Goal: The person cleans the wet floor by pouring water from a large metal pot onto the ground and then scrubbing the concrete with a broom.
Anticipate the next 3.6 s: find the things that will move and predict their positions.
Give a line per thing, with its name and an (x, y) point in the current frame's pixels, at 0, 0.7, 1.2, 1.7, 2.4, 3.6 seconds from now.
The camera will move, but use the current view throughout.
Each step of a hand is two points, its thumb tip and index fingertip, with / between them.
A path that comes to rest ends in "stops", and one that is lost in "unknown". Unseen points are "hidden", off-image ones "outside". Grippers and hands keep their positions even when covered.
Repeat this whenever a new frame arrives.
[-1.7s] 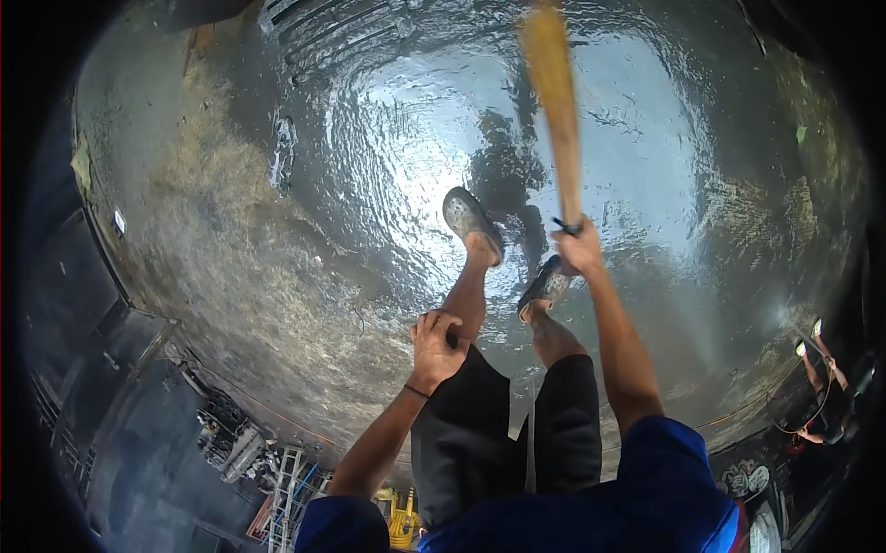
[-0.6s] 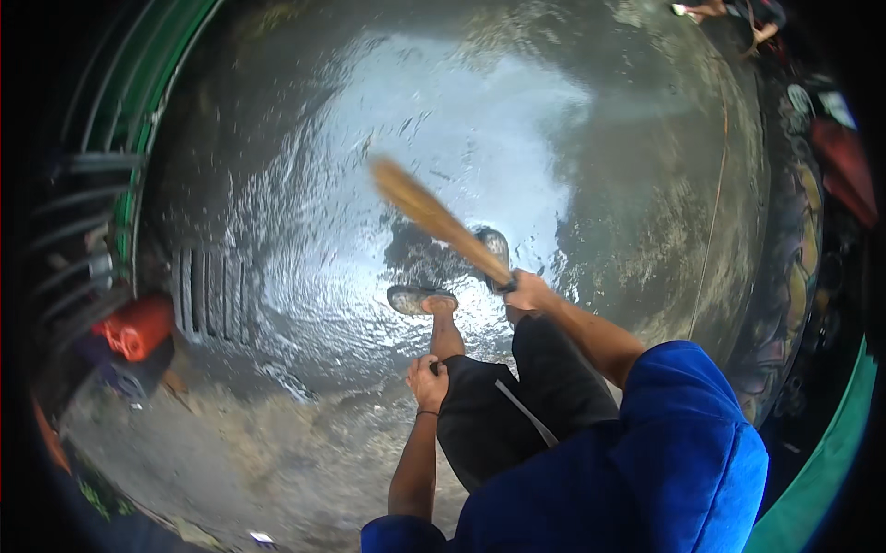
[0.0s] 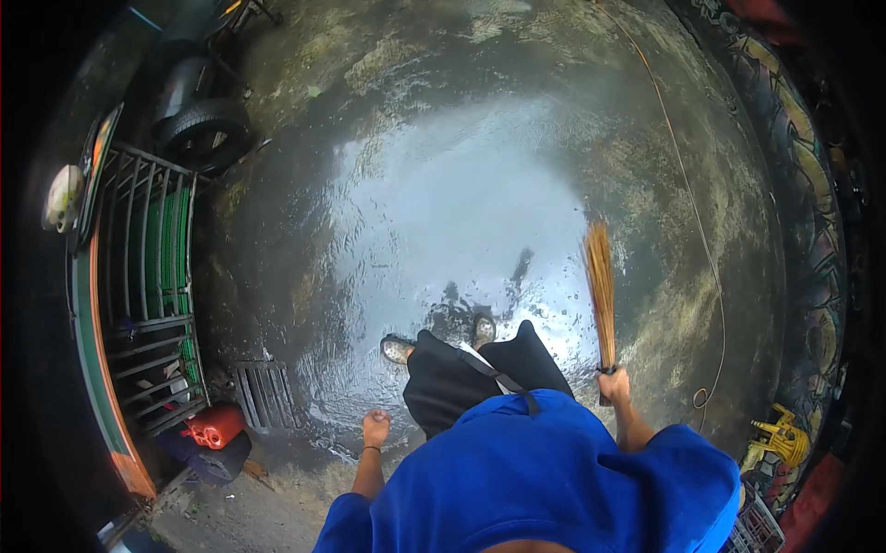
straw stick broom: (604, 307) (643, 231) (676, 123) (638, 59) (551, 28) (532, 40)
left hand: (386, 416)/(381, 413) (481, 239)/(476, 233) (576, 114)/(573, 111) (609, 127)/(606, 128) (613, 86)/(600, 91) (601, 85)/(592, 89)
right hand: (595, 372)/(605, 373) (653, 299)/(655, 304) (699, 172)/(699, 175) (674, 82)/(675, 83) (568, 36)/(569, 36) (561, 47)/(559, 48)

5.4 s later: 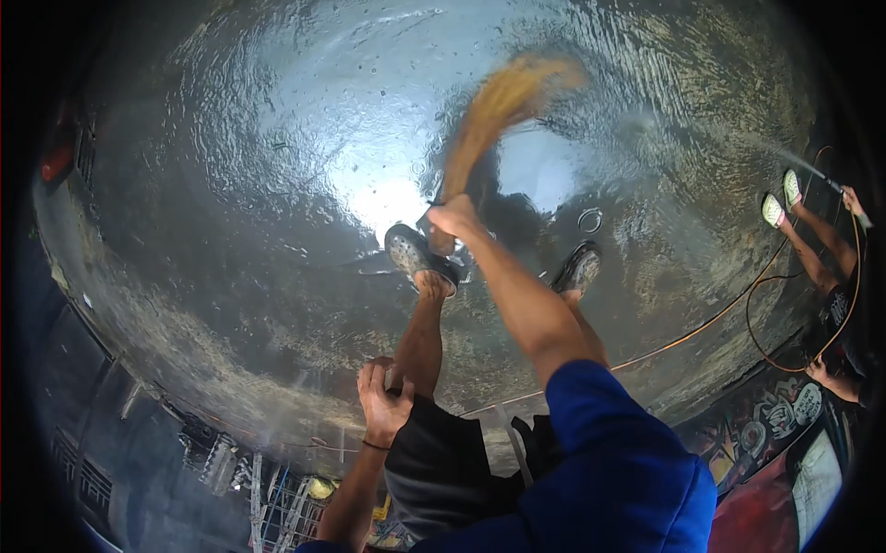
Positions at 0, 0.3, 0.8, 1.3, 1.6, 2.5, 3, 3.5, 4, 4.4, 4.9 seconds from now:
straw stick broom: (471, 145) (434, 166) (589, 89) (281, 182) (536, 172) (486, 190) (416, 217) (648, 211) (398, 181) (607, 144) (291, 148)
left hand: (422, 373)/(411, 359) (432, 378)/(421, 363) (419, 376)/(409, 361) (389, 368)/(380, 355) (402, 372)/(394, 357) (409, 378)/(402, 366) (425, 317)/(410, 309) (613, 271)/(599, 259) (460, 225)/(453, 228) (583, 200)/(569, 189) (332, 175)/(334, 189)
right hand: (461, 209)/(467, 212) (467, 254)/(473, 232) (553, 133)/(554, 140) (325, 235)/(336, 222) (520, 289)/(529, 276) (490, 289)/(499, 270) (432, 310)/(438, 293) (576, 268)/(586, 256) (437, 262)/(445, 237) (550, 194)/(557, 185) (322, 221)/(341, 207)

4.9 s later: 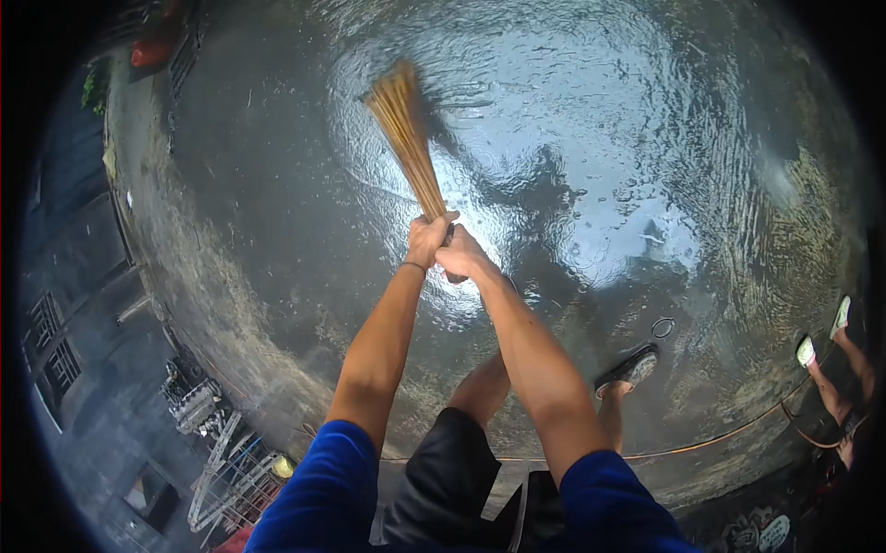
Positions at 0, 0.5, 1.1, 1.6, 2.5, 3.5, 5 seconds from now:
straw stick broom: (419, 166) (733, 240) (560, 109) (770, 220) (562, 105) (266, 173) (354, 246)
left hand: (457, 212)/(449, 224) (517, 396)/(505, 371) (517, 386)/(503, 366) (509, 387)/(501, 366) (520, 375)/(498, 349) (326, 325)/(330, 297) (212, 346)/(208, 334)
right hand: (431, 254)/(447, 244) (682, 328)/(693, 331) (569, 200)/(579, 189) (733, 272)/(734, 269) (576, 180)/(580, 188) (280, 235)/(293, 232) (329, 321)/(339, 315)

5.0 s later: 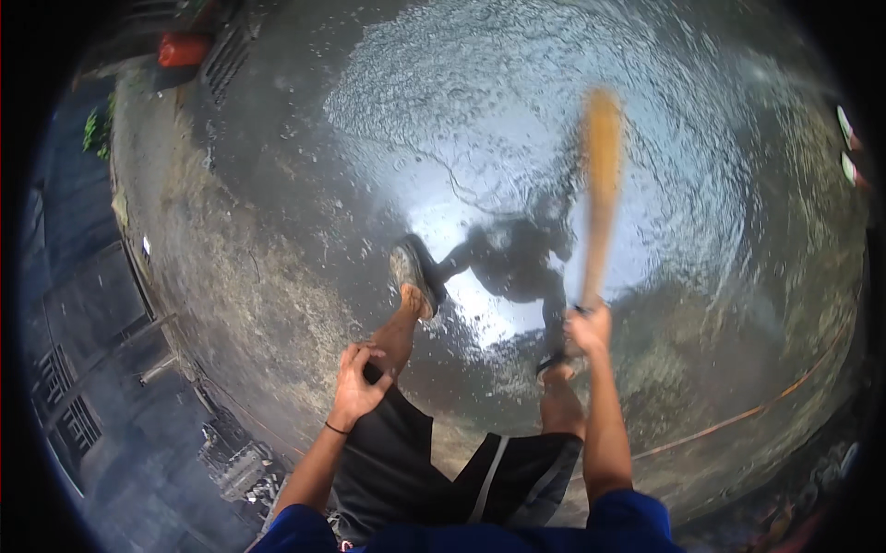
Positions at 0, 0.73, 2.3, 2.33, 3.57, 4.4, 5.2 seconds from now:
straw stick broom: (599, 214) (348, 114) (258, 90) (251, 96) (254, 161) (181, 170) (202, 156)
left hand: (389, 376)/(380, 359) (356, 248)/(353, 237) (193, 196)/(196, 187) (194, 197)/(197, 188) (180, 271)/(182, 259) (177, 263)/(178, 260) (169, 257)/(171, 252)
right hand: (568, 308)/(577, 299) (346, 166)/(355, 169) (242, 132)/(243, 136) (229, 143)/(231, 146) (230, 198)/(231, 199) (162, 203)/(164, 203) (186, 184)/(188, 185)

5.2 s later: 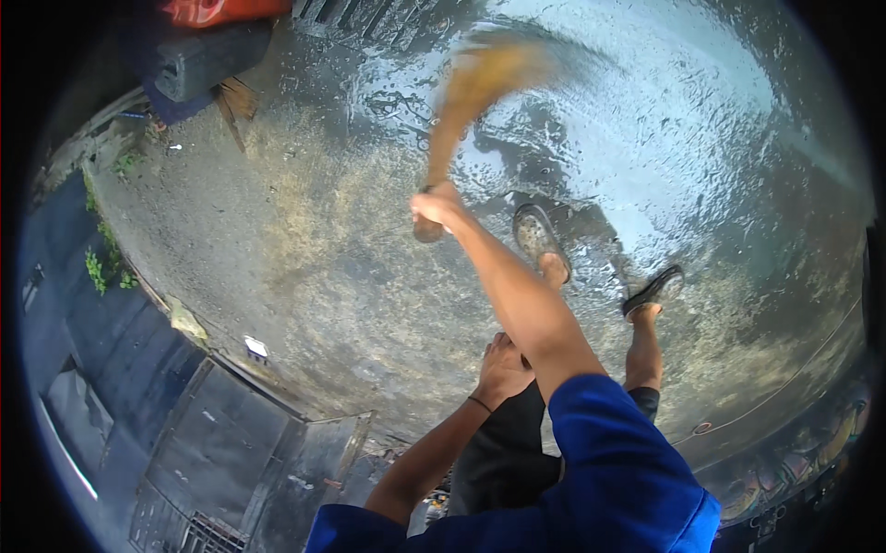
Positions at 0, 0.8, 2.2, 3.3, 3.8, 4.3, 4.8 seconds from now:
straw stick broom: (448, 131) (506, 119) (819, 384) hidden hidden hidden (840, 265)
left hand: (531, 358)/(527, 347) (513, 361)/(514, 354) (768, 307)/(755, 306) unknown
right hand: (425, 201)/(429, 202) (474, 187)/(475, 193) (796, 410)/(793, 411) unknown

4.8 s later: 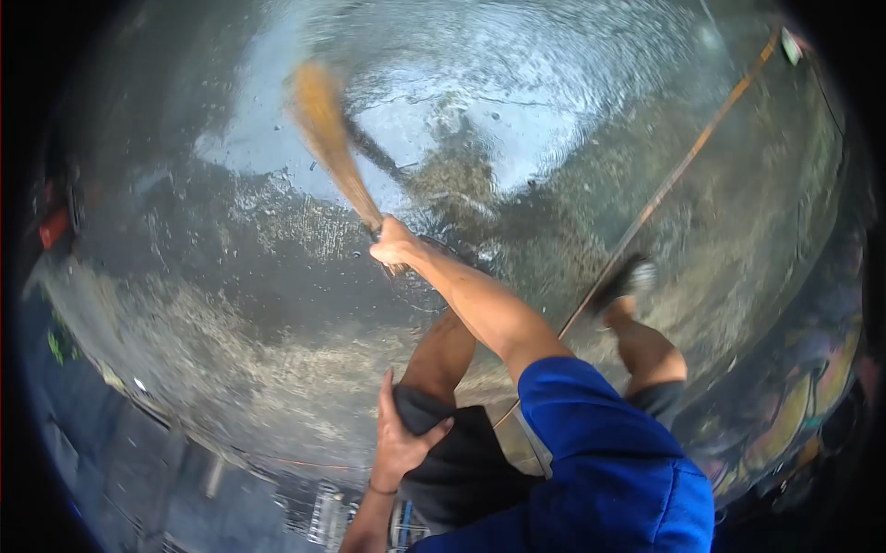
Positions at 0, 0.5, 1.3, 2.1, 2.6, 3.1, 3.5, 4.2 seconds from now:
straw stick broom: (346, 173) (661, 256) (209, 216) (330, 74) (122, 234) (190, 0) (164, 51) (81, 190)
left hand: (448, 424)/(386, 373) (353, 462)/(299, 419) (238, 397)/(207, 355) (163, 370)/(143, 344) (148, 345)/(143, 314) (124, 288)/(128, 270) (79, 297)/(79, 295) (84, 290)/(85, 270)
right hand: (384, 247)/(388, 230) (608, 305)/(615, 303) (252, 296)/(262, 270) (323, 112)/(325, 117) (140, 257)/(147, 243) (188, 75)/(193, 70) (166, 83)/(167, 86) (88, 222)/(90, 213)

